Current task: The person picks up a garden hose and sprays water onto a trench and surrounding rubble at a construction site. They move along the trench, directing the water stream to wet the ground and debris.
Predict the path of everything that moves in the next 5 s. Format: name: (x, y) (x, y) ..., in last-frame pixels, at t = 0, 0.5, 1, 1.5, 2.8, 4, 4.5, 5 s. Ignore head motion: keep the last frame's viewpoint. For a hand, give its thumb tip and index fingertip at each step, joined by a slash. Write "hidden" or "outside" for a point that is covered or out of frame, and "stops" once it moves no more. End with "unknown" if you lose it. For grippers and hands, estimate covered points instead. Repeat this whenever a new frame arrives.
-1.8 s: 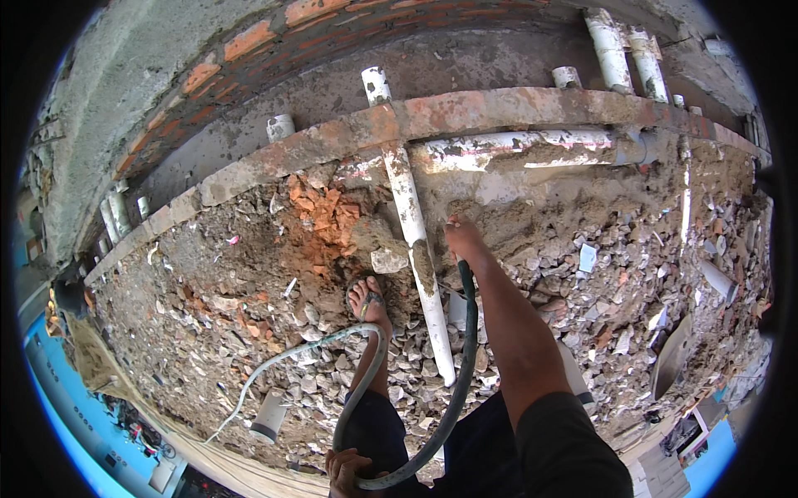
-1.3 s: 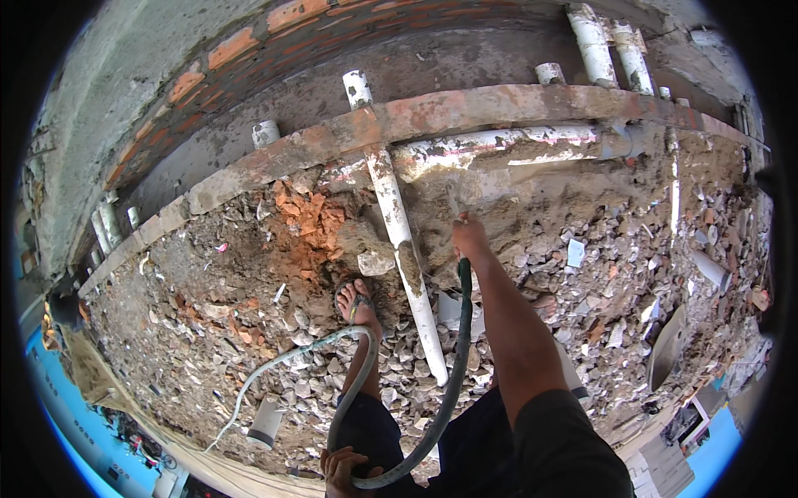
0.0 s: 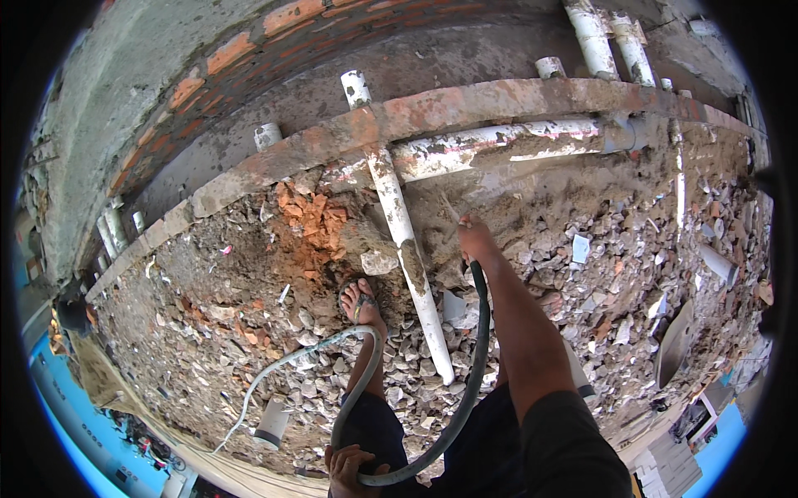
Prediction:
green garden hose: (454, 427) (450, 417) (463, 416) (465, 423) (276, 458) (204, 429) (217, 402) (235, 410)
left hand: (381, 465)/(369, 459) (381, 464)/(367, 458) (383, 462)/(370, 456) (387, 470)/(369, 458) (163, 475)/(157, 475) (142, 447)/(143, 455) (166, 415)/(161, 416) (198, 464)/(192, 459)
right hand: (459, 228)/(461, 221) (475, 220)/(478, 215) (472, 224)/(474, 217) (392, 247)/(395, 235) (332, 267)/(333, 262) (232, 294)/(239, 283) (264, 258)/(270, 254) (303, 242)/(312, 234)

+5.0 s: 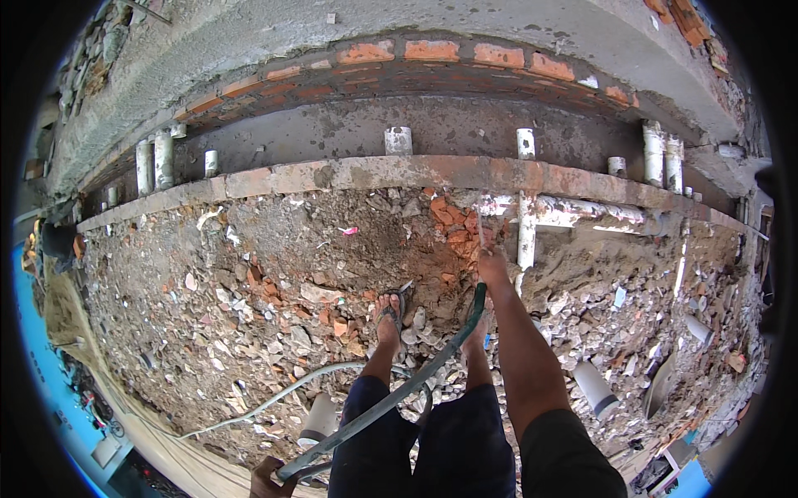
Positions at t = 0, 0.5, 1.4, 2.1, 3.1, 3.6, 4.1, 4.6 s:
green garden hose: (393, 400) (433, 412) (471, 388) (463, 381) (485, 390) (497, 375) (498, 374) (497, 413)
left hand: (298, 475)/(288, 468) (320, 474)/(299, 474) (390, 438)/(382, 430) (376, 434)/(371, 430) (399, 427)/(395, 420) (401, 421)/(398, 416) (397, 414)/(392, 407) (338, 459)/(342, 449)
right hand: (478, 247)/(482, 243) (499, 266)/(498, 263) (515, 275)/(517, 271) (502, 255)/(503, 250) (541, 290)/(542, 285) (567, 293)/(573, 290) (573, 295)/(577, 292) (590, 322)/(592, 321)

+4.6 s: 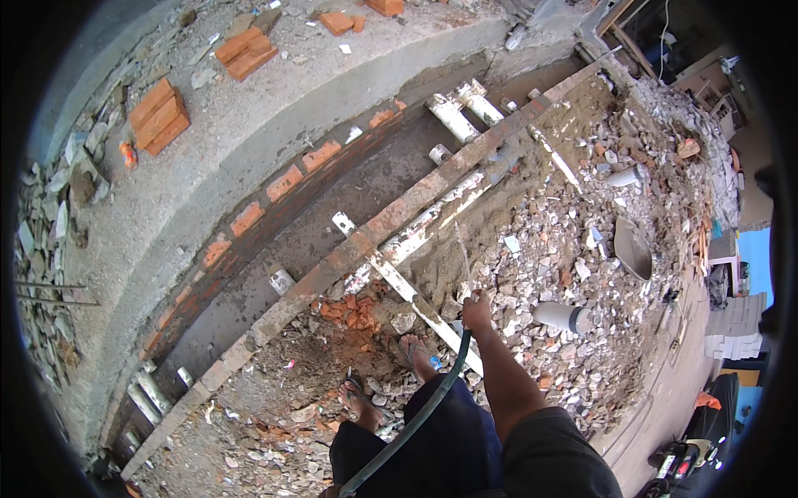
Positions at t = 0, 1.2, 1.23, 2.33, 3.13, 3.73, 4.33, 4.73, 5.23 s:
green garden hose: (426, 411) (459, 424) (460, 424) (508, 372) (545, 366) (547, 362) (545, 355) (546, 353) (552, 352)
left hand: (344, 492)/(344, 486) outside outside outside (492, 488)/(485, 475) (484, 480)/(474, 466) (479, 476)/(469, 460) (497, 475)/(485, 458) (500, 476)/(489, 455)
right hand: (468, 299)/(473, 295) (486, 272)/(486, 271) (488, 269)/(488, 268) (545, 235)/(550, 234) (580, 225)/(582, 226) (586, 223)/(588, 222) (584, 215)/(584, 215) stops

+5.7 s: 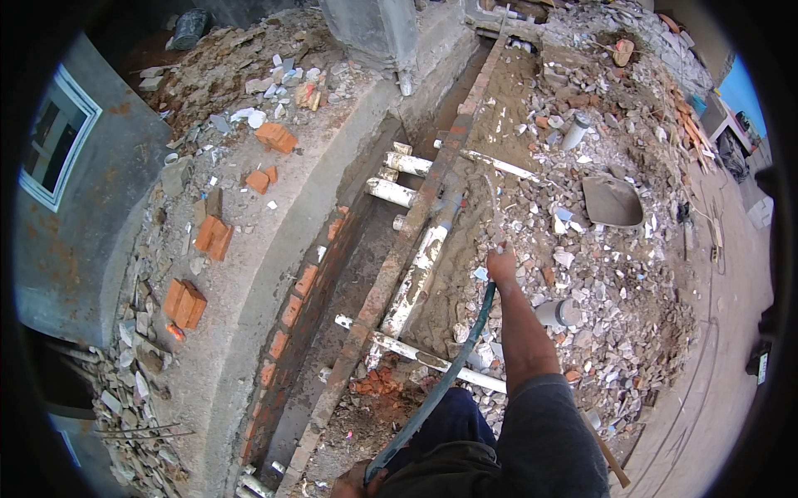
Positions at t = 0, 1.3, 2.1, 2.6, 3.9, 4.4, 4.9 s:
green garden hose: (438, 393) (442, 394) (443, 392) (445, 393) (451, 403) stops
right hand: (491, 249)/(499, 246) (490, 253)/(497, 249) (488, 253)/(494, 248) (486, 253)/(493, 248) (494, 276)/(500, 273) (494, 282)/(500, 278) (489, 283)/(495, 279)

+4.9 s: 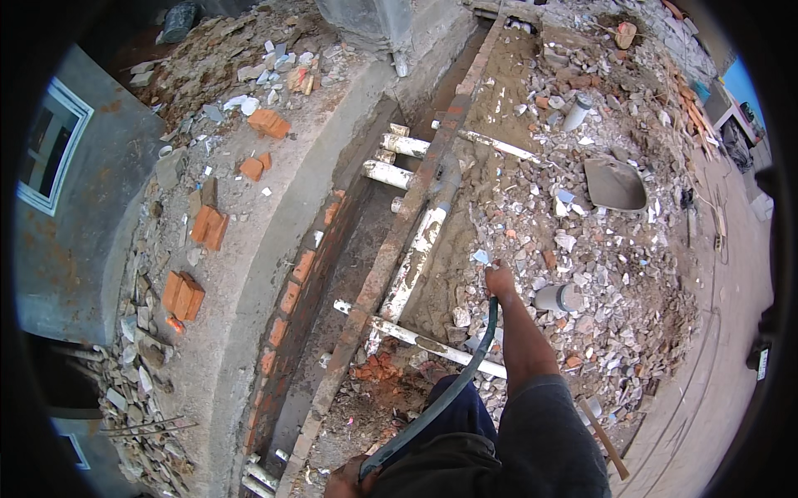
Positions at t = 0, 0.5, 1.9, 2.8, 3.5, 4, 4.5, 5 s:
green garden hose: (445, 398) (443, 400) (435, 410) (433, 416) (427, 421) (430, 420) (432, 435) (429, 445)
left hand: (374, 471)/(369, 456) (373, 470)/(367, 457) (368, 474)/(361, 463) (364, 477)/(356, 463) (359, 487)/(353, 474) (362, 486)/(354, 473) (359, 496)/(352, 483) outside/(349, 491)
right hand: (487, 267)/(493, 264) (485, 270)/(489, 267) (474, 284)/(480, 282) (478, 297)/(484, 296) (467, 302)/(472, 300) (465, 306)/(463, 310) (466, 330)/(467, 331) (450, 346)/(452, 349)

